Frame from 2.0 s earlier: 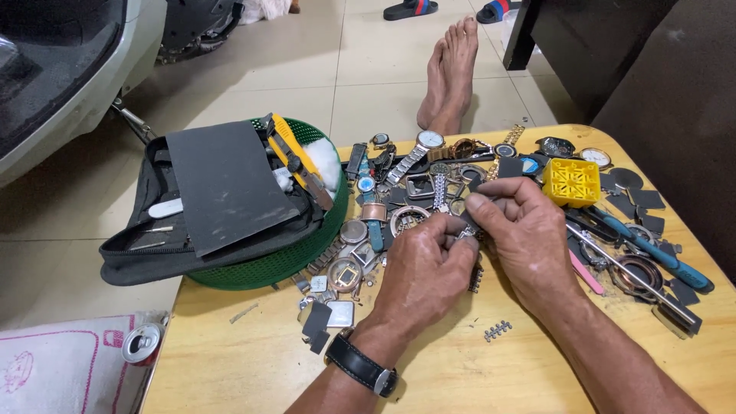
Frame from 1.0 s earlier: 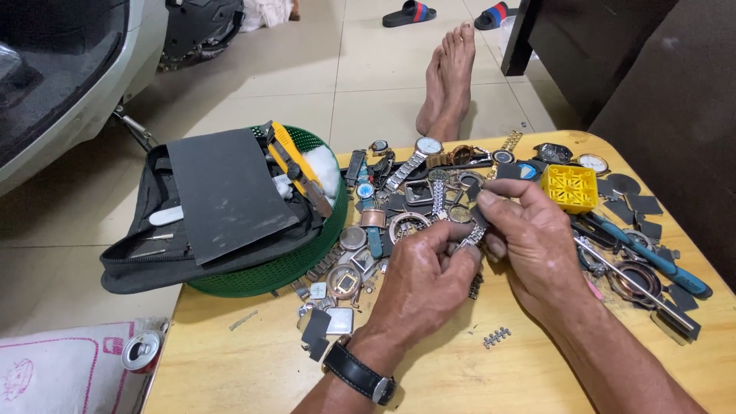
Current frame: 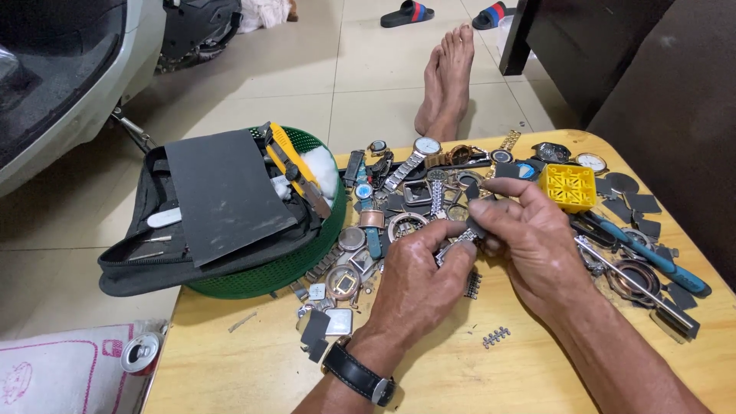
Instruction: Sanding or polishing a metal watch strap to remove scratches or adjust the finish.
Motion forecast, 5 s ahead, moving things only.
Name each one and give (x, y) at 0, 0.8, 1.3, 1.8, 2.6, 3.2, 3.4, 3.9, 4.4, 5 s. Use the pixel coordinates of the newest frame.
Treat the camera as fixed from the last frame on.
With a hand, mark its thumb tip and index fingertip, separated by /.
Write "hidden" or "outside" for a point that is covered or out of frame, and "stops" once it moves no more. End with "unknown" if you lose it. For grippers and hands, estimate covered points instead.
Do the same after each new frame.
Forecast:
small dark sandpaper piece: (475, 222) (478, 219) (458, 237) (469, 223) (460, 235) (469, 215) (458, 235) (459, 230) (456, 233) (462, 226)
left hand: (464, 250)/(476, 238) (466, 247)/(469, 249) (451, 242)/(459, 236) (450, 242)/(466, 238) (447, 241)/(466, 244) (453, 244)/(474, 245) (444, 242)/(467, 243) (443, 250)/(466, 239) (438, 240)/(460, 237) (448, 244)/(462, 234)
right hand: (482, 211)/(485, 184) (484, 208)/(482, 195) (464, 223)/(463, 193) (469, 205)/(475, 189) (463, 214)/(475, 193) (478, 200)/(483, 192) (459, 215)/(474, 188) (464, 210)/(476, 189) (460, 214)/(469, 200) (459, 210)/(475, 195)

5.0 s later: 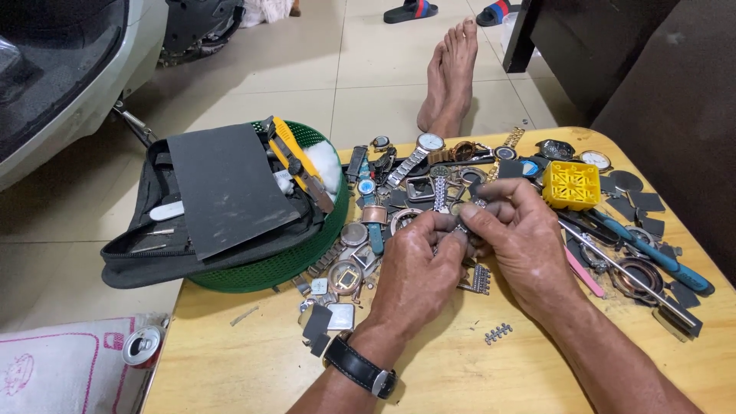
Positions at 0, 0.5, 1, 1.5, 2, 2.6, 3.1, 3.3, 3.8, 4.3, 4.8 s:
silver metal watch strap: (462, 228) (458, 226) (464, 228) (470, 229) (467, 223) (474, 226) (468, 204) (467, 228) (473, 226) (466, 231) (453, 218)
small dark sandpaper piece: (466, 223) (456, 229) (469, 215) (476, 193) (476, 191) (479, 193) (458, 224) (475, 195) (480, 205) (482, 206) (458, 216)
left hand: (452, 241)/(466, 232) (446, 237)/(460, 229) (460, 243)/(473, 225) (468, 252)/(477, 229) (469, 244)/(476, 225) (473, 247)/(478, 228) (462, 242)/(469, 222) (466, 246)/(470, 227) (467, 245)/(471, 237) (464, 244)/(462, 214) (443, 228)/(462, 226)
right hand: (464, 207)/(479, 193) (460, 214)/(467, 199) (472, 205)/(474, 189) (477, 208)/(480, 193) (477, 205)/(490, 183) (490, 195)/(498, 183) (464, 205)/(474, 183) (487, 194)/(489, 186) (489, 191)/(503, 181) (494, 191)/(506, 183) (462, 201)/(475, 190)

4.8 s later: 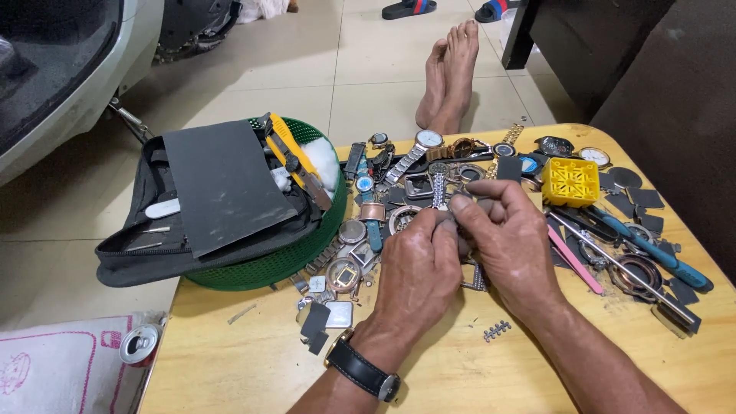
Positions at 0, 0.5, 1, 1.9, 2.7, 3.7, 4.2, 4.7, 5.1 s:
silver metal watch strap: (451, 216) (455, 223) (455, 219) (453, 221) (448, 221) (454, 220) (461, 224) (465, 222) (459, 226)
small dark sandpaper piece: (455, 214) (464, 213) (458, 212) (455, 212) (450, 226) (455, 217) (466, 210) (471, 212) (455, 220)
left hand: (441, 226)/(460, 224) (440, 236)/(462, 218) (447, 219)/(468, 228) (447, 235)/(463, 229) (439, 238)/(460, 227) (451, 237)/(470, 229) (454, 239)/(467, 231) (459, 234)/(472, 233) (453, 242)/(470, 234)
right hand: (459, 199)/(472, 187) (469, 196)/(479, 184) (463, 199)/(467, 189) (460, 201)/(470, 187) (453, 204)/(462, 185) (457, 203)/(475, 201) (476, 193)/(480, 184) (480, 195)/(483, 189) (460, 202)/(482, 184)

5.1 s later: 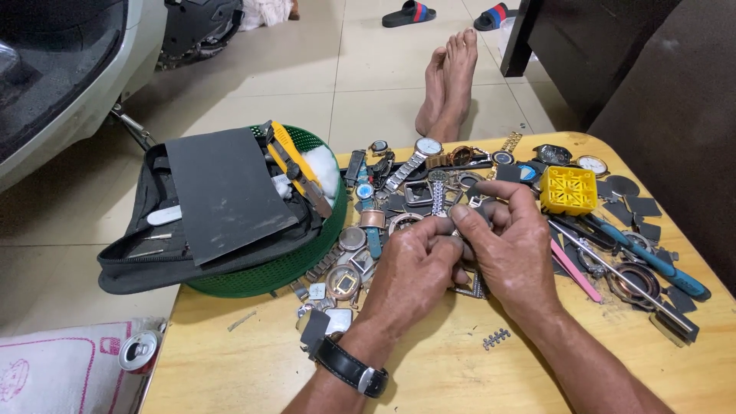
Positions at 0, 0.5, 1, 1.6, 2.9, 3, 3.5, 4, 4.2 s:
silver metal watch strap: (459, 230) (450, 225) (457, 231) (459, 232) (465, 216) (458, 234) (459, 210) (455, 213) (456, 237)
left hand: (453, 246)/(470, 238) (442, 235)/(458, 226) (444, 239)/(463, 232) (446, 242)/(463, 234) (443, 243)/(462, 227) (443, 244)/(465, 229) (443, 249)/(451, 212) (437, 254)/(430, 193) (442, 257)/(438, 195)
right hand: (460, 206)/(482, 188) (457, 210)/(462, 198) (468, 202)/(474, 190) (470, 204)/(484, 180) (459, 211)/(477, 187) (470, 203)/(483, 188) (447, 219)/(466, 187) (436, 228)/(454, 192) (457, 213)/(462, 199)

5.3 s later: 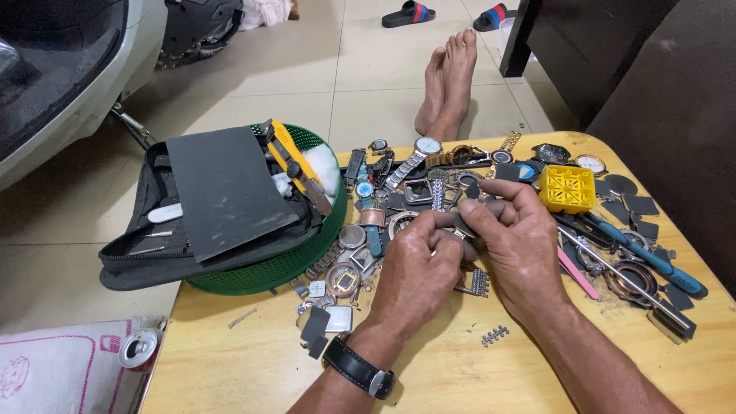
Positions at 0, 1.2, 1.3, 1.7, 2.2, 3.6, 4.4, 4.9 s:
silver metal watch strap: (460, 233) (470, 228) (474, 228) (462, 226) stops
small dark sandpaper piece: (465, 223) (473, 221) (478, 208) (461, 230) (466, 212) (455, 225) (462, 223) (469, 222)
left hand: (448, 245)/(464, 225) (462, 238)/(473, 238) (464, 239)/(473, 237) (444, 233)/(464, 228) (466, 237)/(468, 233) (445, 237)/(461, 228) (448, 236)/(464, 228) (443, 240)/(452, 215)
right hand: (462, 201)/(483, 182) (472, 200)/(489, 183) (482, 197)/(494, 185) (458, 208)/(475, 189) (470, 199)/(486, 196) (456, 212)/(473, 190) (463, 208)/(483, 182) (470, 207)/(481, 186)

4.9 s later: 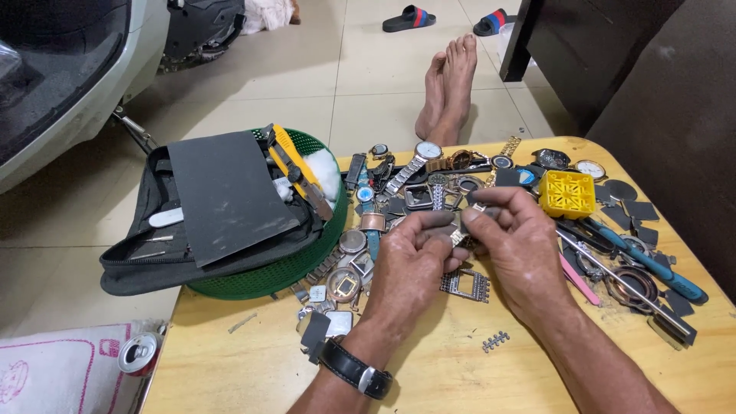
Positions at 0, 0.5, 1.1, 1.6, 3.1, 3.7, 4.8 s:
left hand: (439, 245)/(448, 221) (463, 255)/(468, 248) (449, 242)/(456, 233) (451, 243)/(460, 236) (453, 250)/(463, 243) (459, 251)/(470, 248) (451, 243)/(457, 236)
right hand: (466, 213)/(478, 192) (466, 212)/(478, 203) (464, 214)/(475, 192) (466, 211)/(460, 196) (478, 207)/(489, 195) (471, 206)/(484, 193) (475, 205)/(490, 189)

